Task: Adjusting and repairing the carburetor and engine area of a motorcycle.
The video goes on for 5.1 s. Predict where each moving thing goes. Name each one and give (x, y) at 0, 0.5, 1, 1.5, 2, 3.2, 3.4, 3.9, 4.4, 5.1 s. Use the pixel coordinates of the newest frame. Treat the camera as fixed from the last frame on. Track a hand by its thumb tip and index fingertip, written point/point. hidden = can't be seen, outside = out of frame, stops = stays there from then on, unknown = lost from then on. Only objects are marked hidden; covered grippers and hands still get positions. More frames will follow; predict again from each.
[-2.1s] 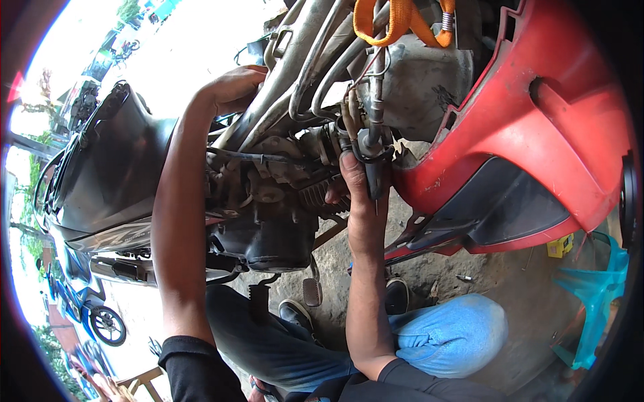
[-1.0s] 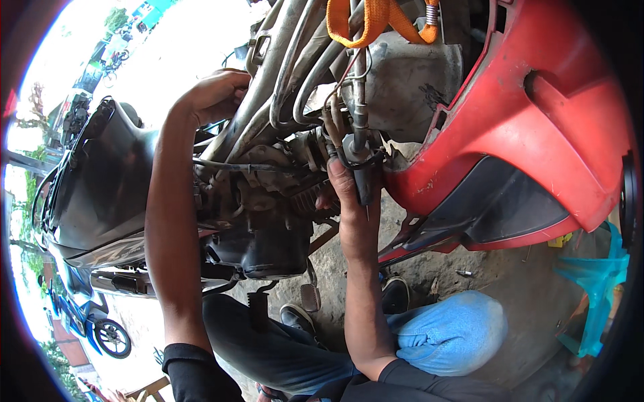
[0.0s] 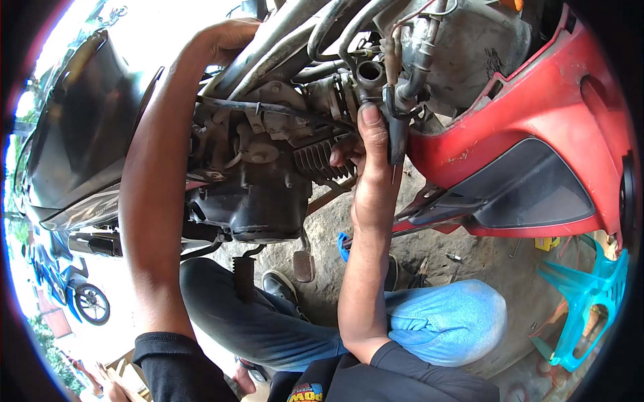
metal carburetor: (369, 92) (363, 92) (366, 87) (374, 95) (374, 96) (361, 101) (360, 101) (368, 105) (363, 98) (359, 87)
left hand: (273, 29)/(276, 38) (269, 21)/(268, 33) (275, 16)/(275, 27) (292, 19)/(293, 28) (285, 41)/(286, 48) (268, 18)/(263, 21) (263, 24)/(257, 26) (272, 19)/(272, 23) (275, 14)/(268, 23) (268, 23)/(269, 26)
right hand: (371, 110)/(369, 96) (367, 110)/(365, 96) (368, 103)/(372, 87) (378, 112)/(357, 105) (377, 117)/(350, 114) (360, 120)/(366, 103) (355, 121)/(368, 102) (368, 120)/(366, 110) (361, 119)/(368, 107) (355, 109)/(363, 107)

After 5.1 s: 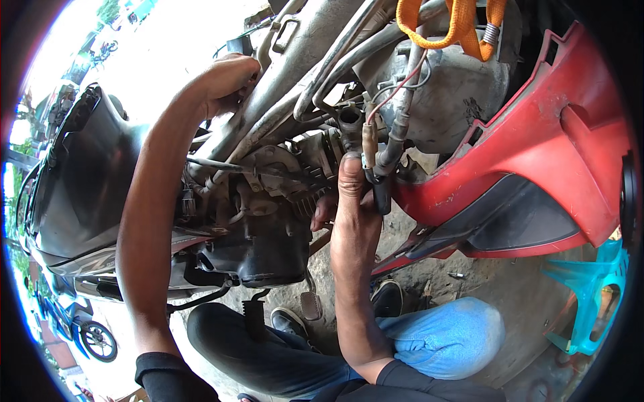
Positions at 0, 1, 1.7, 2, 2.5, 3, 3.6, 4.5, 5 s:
metal carburetor: (350, 139) (363, 149) (356, 150) (353, 150) (357, 150) (356, 149) (352, 151) (361, 151) (351, 152)
left hand: (259, 73)/(260, 76) (268, 73)/(269, 80) (261, 80)/(271, 75) (259, 72)/(251, 80) (266, 77)/(270, 87) (272, 84)/(278, 94) (254, 78)/(259, 80) (274, 87)/(277, 91) (266, 66)/(264, 75)
right hand: (348, 164)/(355, 155) (370, 167)/(344, 165) (363, 168)/(352, 159) (359, 169)/(354, 151) (362, 168)/(350, 158) (360, 168)/(357, 147) (353, 170)/(359, 151) (364, 169)/(357, 154) (359, 170)/(358, 148)

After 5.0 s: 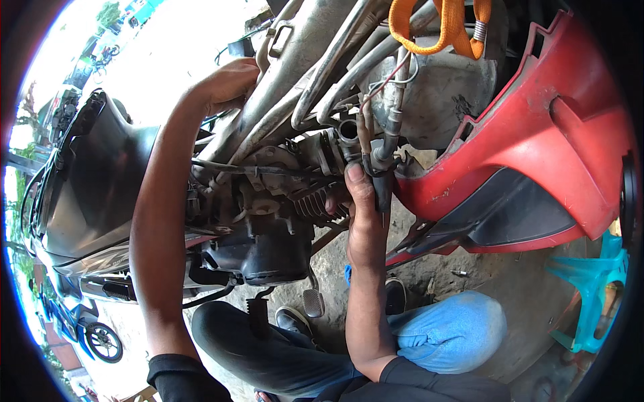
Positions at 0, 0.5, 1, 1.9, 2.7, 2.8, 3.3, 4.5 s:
metal carburetor: (350, 150) (355, 149) (356, 159) (338, 152) stops
left hand: (266, 68)/(265, 77) (268, 66)/(270, 72) (257, 69)/(252, 80) (256, 92)/(262, 94) (249, 82)/(259, 85) (249, 81)/(259, 84) (250, 91)/(257, 91) (257, 83)/(265, 85)
right hand: (358, 167)/(358, 146) (353, 169)/(360, 150) (356, 184)/(353, 166) (339, 165)/(355, 152) (347, 162)/(358, 149) (341, 163)/(357, 150) (343, 166)/(363, 153) (342, 168)/(357, 155)

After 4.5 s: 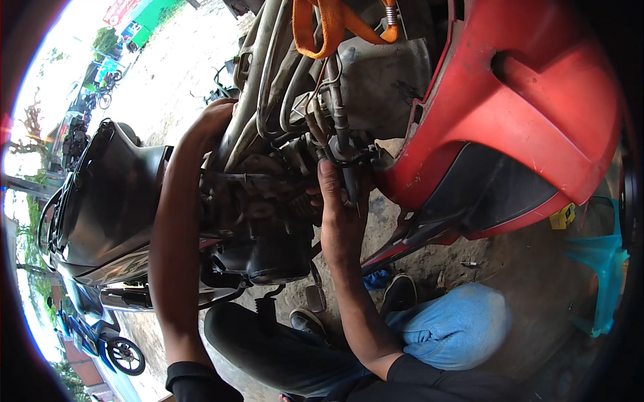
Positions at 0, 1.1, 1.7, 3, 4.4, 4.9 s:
left hand: (249, 100)/(257, 100) (238, 95)/(248, 95) (240, 94)/(249, 97) (238, 109)/(249, 107) (244, 108)/(249, 115) (242, 106)/(251, 103)
right hand: (324, 167)/(343, 154) (327, 165)/(344, 154) (325, 166)/(347, 152) (321, 166)/(345, 148) (333, 164)/(343, 149) (321, 165)/(354, 143)

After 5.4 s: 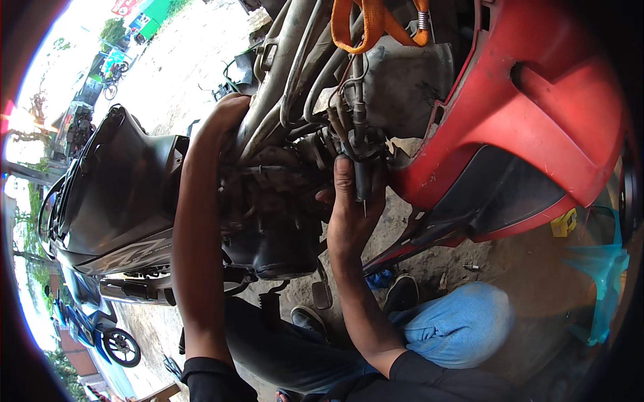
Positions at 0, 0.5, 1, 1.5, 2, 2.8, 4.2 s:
metal carburetor: (341, 147) (349, 154) (340, 153) (344, 147) (337, 146) (340, 149) (354, 157)
right hand: (342, 160)/(366, 143) (353, 168)/(357, 152) (352, 167)/(364, 149) (345, 162)/(356, 151) (345, 162)/(357, 150) (347, 163)/(362, 151) (354, 171)/(356, 152)

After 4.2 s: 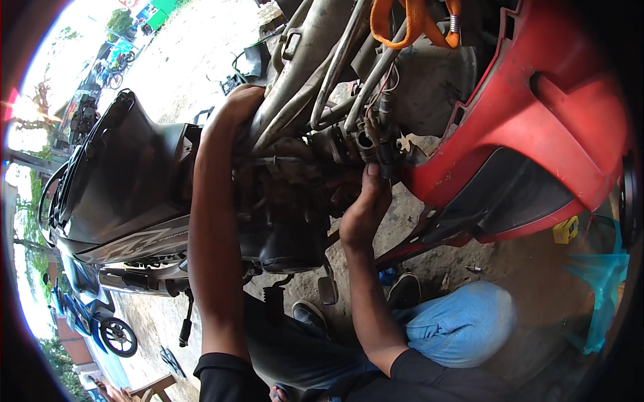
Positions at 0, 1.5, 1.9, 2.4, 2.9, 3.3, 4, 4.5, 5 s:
metal carburetor: (368, 154) (367, 151) (355, 146) (367, 167) (367, 167) (367, 167) (367, 167) (367, 167) (372, 158)
small metal wrench: hidden hidden (221, 82) (278, 237) (352, 236) (351, 267) hidden hidden hidden
left hand: (268, 92)/(270, 102) (270, 93)/(275, 102) (205, 68)/(212, 62) (251, 225)/(261, 205) (262, 73)/(269, 76) (270, 96)/(284, 92) (302, 206)/(298, 186) (315, 176)/(324, 170) (307, 177)/(316, 173)
right hand: (366, 167)/(368, 149) (365, 164)/(365, 146) (357, 164)/(371, 142) (321, 229)/(346, 189) (347, 245)/(347, 243) (351, 277)/(351, 270) (359, 228)/(386, 193) (353, 189)/(381, 161) (356, 161)/(372, 138)

